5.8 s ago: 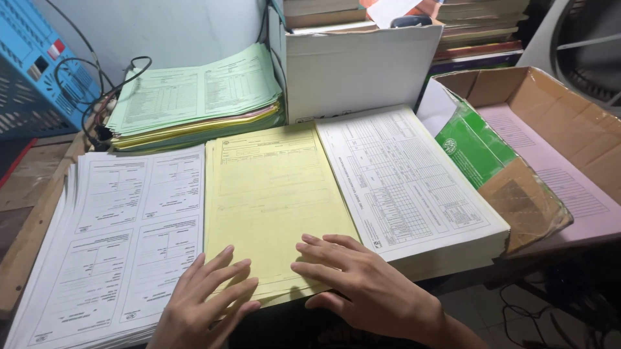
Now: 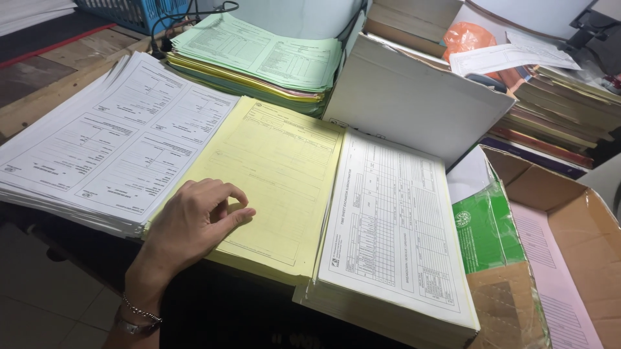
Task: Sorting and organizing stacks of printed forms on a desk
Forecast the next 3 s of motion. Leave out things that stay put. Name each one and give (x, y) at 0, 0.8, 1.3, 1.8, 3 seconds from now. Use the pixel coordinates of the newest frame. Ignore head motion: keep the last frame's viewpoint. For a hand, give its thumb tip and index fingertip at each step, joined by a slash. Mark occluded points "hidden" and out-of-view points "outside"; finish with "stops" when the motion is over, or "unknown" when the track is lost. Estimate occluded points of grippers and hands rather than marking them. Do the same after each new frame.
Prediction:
white-framed phone: hidden (526, 37) (475, 79) (475, 79) hidden
left hand: (253, 218)/(241, 212) (277, 240)/(265, 230) (286, 262)/(268, 257) (291, 260)/(275, 255) (289, 259)/(274, 250)
right hand: (565, 158)/(579, 163) (504, 81)/(515, 88) (532, 40)/(540, 46) unknown

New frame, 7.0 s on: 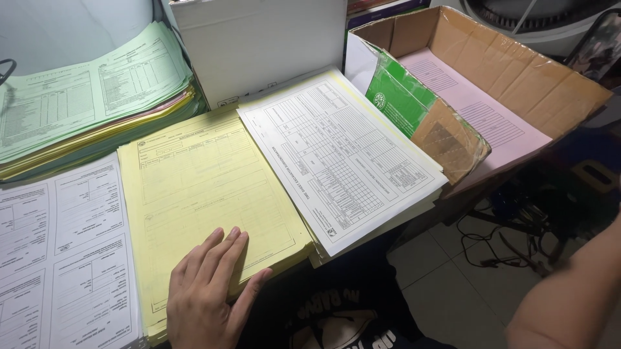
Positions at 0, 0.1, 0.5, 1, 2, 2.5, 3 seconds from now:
pink printed sheet: (475, 109) (475, 109) (475, 109) (475, 109) (492, 114) (493, 110) (475, 113)
left hand: (267, 271)/(247, 235) (267, 271)/(247, 234) (257, 274)/(241, 235) (266, 255)/(251, 225) (275, 258)/(257, 226) (274, 258)/(256, 227) (283, 260)/(262, 226)

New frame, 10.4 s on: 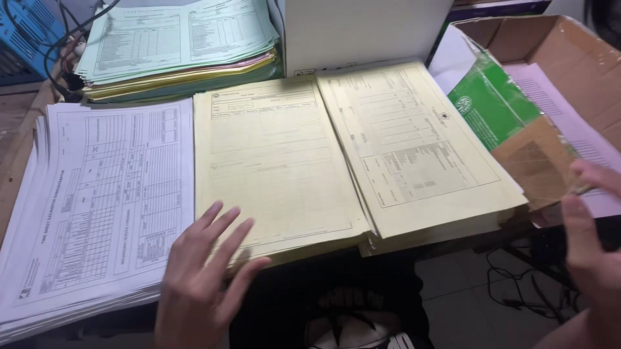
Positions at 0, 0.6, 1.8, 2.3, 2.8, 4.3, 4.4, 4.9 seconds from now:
yellow form with seal: (412, 145) (412, 150) (279, 173) (278, 174) (278, 174) hidden hidden hidden
yellow form with seal: hidden hidden (423, 158) (420, 157) (419, 159) (285, 185) (282, 181) (279, 181)
left hand: (259, 263)/(247, 228) (270, 262)/(265, 228) (270, 273)/(268, 254) (262, 271)/(260, 254) (265, 274)/(261, 254) (269, 285)/(208, 221) (271, 289)/(229, 227) (270, 288)/(265, 246)

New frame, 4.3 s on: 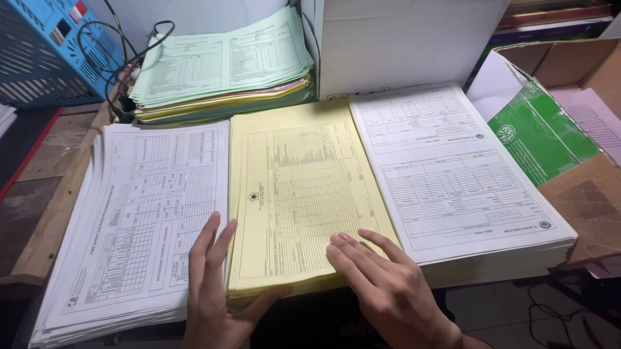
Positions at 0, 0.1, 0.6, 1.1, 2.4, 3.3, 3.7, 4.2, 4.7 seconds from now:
yellow form with seal: (306, 194) (303, 190) (249, 183) stops
white two-section form with seals: (446, 165) (446, 165) (446, 165) (453, 176) (134, 232) (59, 208) (97, 208) (87, 208) (87, 208)
pale yellow form with dense grid: hidden hidden hidden hidden (411, 171) (411, 171) (411, 171) (411, 171) (393, 176)
left hand: (285, 292)/(232, 226) (287, 296)/(250, 232) (286, 294)/(284, 253) (283, 291)/(283, 252) outside outside outside/(13, 265) (58, 275)/(59, 249) (203, 265)/(206, 239)
right hand: (352, 273)/(329, 252) (340, 275)/(324, 253) (509, 270)/(493, 228) (530, 262)/(500, 253) (145, 322)/(150, 319) (203, 279)/(196, 255) (224, 268)/(207, 252) (385, 253)/(378, 219) (419, 239)/(398, 229)

